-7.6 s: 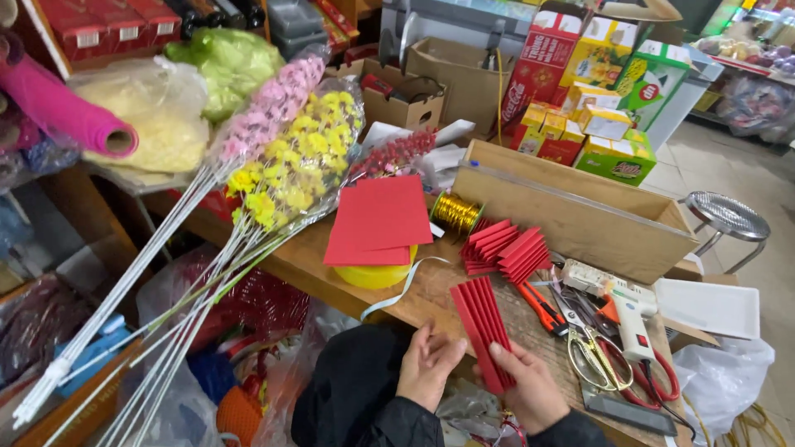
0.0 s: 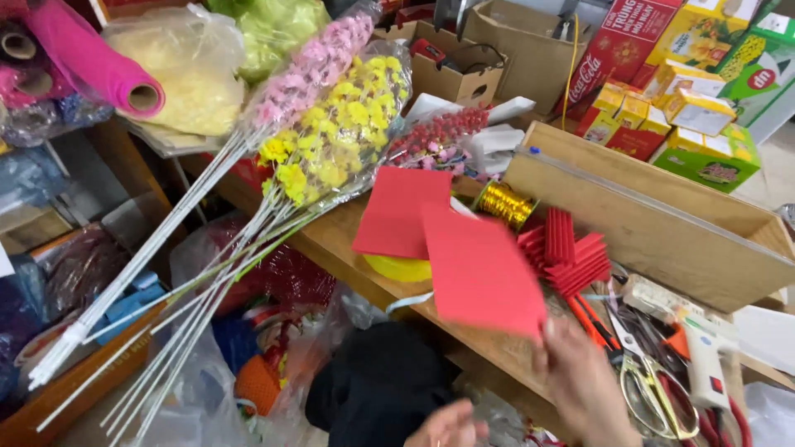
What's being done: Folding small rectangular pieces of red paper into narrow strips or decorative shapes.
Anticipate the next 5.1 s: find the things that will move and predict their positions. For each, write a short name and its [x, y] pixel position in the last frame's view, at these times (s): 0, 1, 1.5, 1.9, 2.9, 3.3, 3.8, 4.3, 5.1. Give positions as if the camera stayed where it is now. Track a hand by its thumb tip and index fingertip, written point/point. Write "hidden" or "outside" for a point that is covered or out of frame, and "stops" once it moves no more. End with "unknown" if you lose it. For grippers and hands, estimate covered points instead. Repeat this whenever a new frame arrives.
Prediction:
red paper sheet: [481, 273] [511, 305] [514, 301] [515, 302] [522, 305] [519, 304] [518, 304] [516, 301] [511, 298]
left hand: [432, 431]/[465, 407] [519, 363]/[513, 337] [512, 347]/[507, 348] [511, 351]/[508, 353] [500, 332]/[484, 319] [497, 331]/[481, 321] [495, 334]/[479, 324] [491, 325]/[483, 330] [496, 332]/[478, 314]
right hand: [547, 324]/[544, 331] [531, 363]/[525, 354] [540, 355]/[535, 352] [531, 355]/[530, 353] [546, 353]/[543, 358] [533, 363]/[537, 353] [545, 350]/[538, 350] [506, 393]/[530, 353] [502, 377]/[515, 337]

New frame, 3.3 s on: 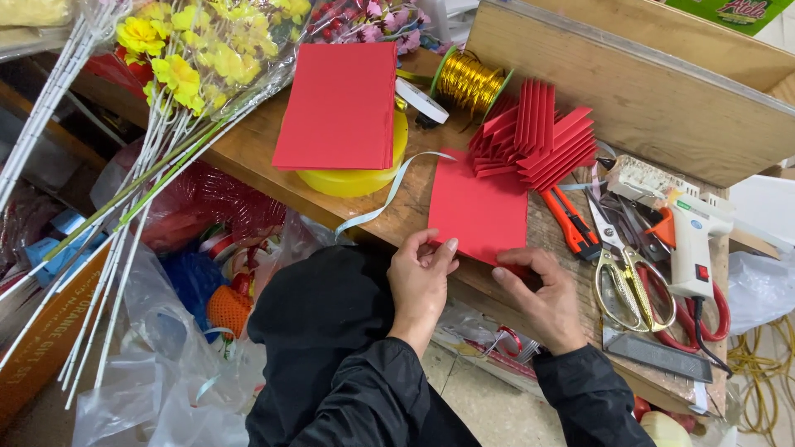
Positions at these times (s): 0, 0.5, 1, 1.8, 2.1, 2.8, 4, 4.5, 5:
left hand: [453, 241]/[438, 231] [453, 244]/[436, 233] [445, 236]/[439, 241] [448, 246]/[427, 226] [502, 288]/[465, 245] [504, 296]/[471, 248] [506, 294]/[468, 251] [508, 287]/[471, 255] [518, 297]/[472, 256]
right hand: [494, 273]/[499, 262] [508, 258]/[500, 258] [462, 310]/[487, 266] [460, 290]/[473, 247] [462, 294]/[473, 249] [470, 303]/[483, 253] [478, 307]/[494, 260] [481, 306]/[479, 250] [505, 322]/[520, 261]

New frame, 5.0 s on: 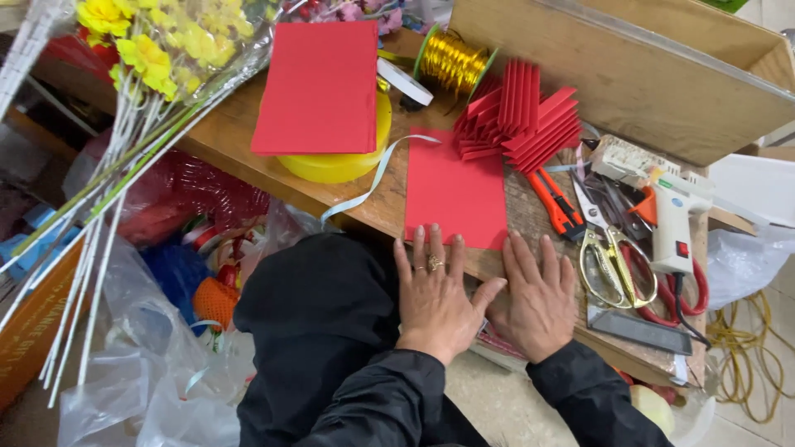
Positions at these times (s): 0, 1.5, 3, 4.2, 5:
red paper sheet: [456, 189] [468, 199] [488, 223] [468, 188] [466, 194]
left hand: [504, 278]/[458, 240] [432, 271]/[433, 281] [414, 275]/[406, 229] [470, 227]/[474, 225] [454, 249]/[456, 240]
right hand: [492, 304]/[506, 243] [462, 260]/[441, 271] [526, 306]/[526, 292] [510, 238]/[509, 224] [486, 257]/[478, 239]

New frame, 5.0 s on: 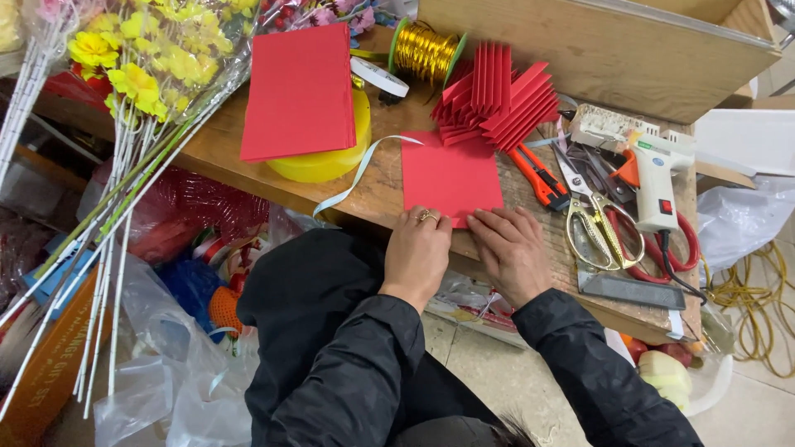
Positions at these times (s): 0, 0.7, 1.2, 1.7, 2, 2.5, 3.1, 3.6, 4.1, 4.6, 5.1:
left hand: [445, 233]/[446, 224] [469, 270]/[451, 224] [468, 279]/[448, 227] [443, 237]/[437, 218] [434, 237]/[434, 231] [438, 240]/[434, 240] [400, 223]/[398, 226] [408, 217]/[397, 220] [406, 217]/[398, 219] [395, 207]/[386, 208] [398, 218]/[382, 222]
right hand: [476, 237]/[466, 220] [475, 252]/[470, 224] [473, 255]/[467, 223] [473, 254]/[468, 223] [509, 235]/[500, 220] [515, 235]/[502, 225] [426, 262]/[418, 225] [427, 266]/[413, 231] [429, 268]/[411, 233] [417, 257]/[406, 220] [423, 252]/[410, 220]

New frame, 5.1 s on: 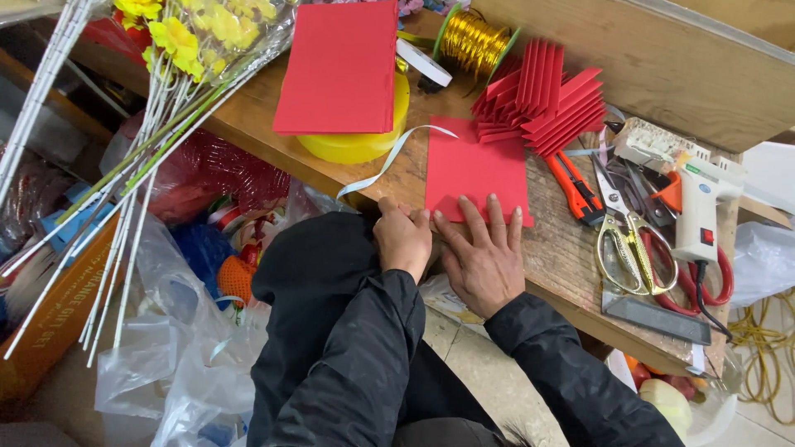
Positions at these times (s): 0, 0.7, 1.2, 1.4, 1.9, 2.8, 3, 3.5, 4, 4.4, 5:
red paper sheet: [477, 171] [473, 171] [476, 172] [474, 172] [475, 175] [493, 141] [479, 172] [472, 198] [476, 182] stops
left hand: [422, 211]/[405, 213] [420, 211]/[403, 214] [420, 210]/[405, 213] [422, 211]/[403, 213] [421, 211]/[405, 212] [521, 300]/[498, 243] [475, 275]/[486, 255] [456, 249]/[465, 242] [470, 217]/[476, 206] [473, 221]/[472, 217] [473, 230]/[467, 227]
right hand: [444, 249]/[436, 215] [465, 256]/[468, 219] [478, 263]/[491, 223] [491, 269]/[514, 226] [495, 271]/[530, 225] [578, 171]/[593, 164] [544, 231]/[538, 221] [549, 276]/[582, 247] [510, 227]/[511, 216] [507, 222]/[510, 214] [506, 229]/[509, 219]

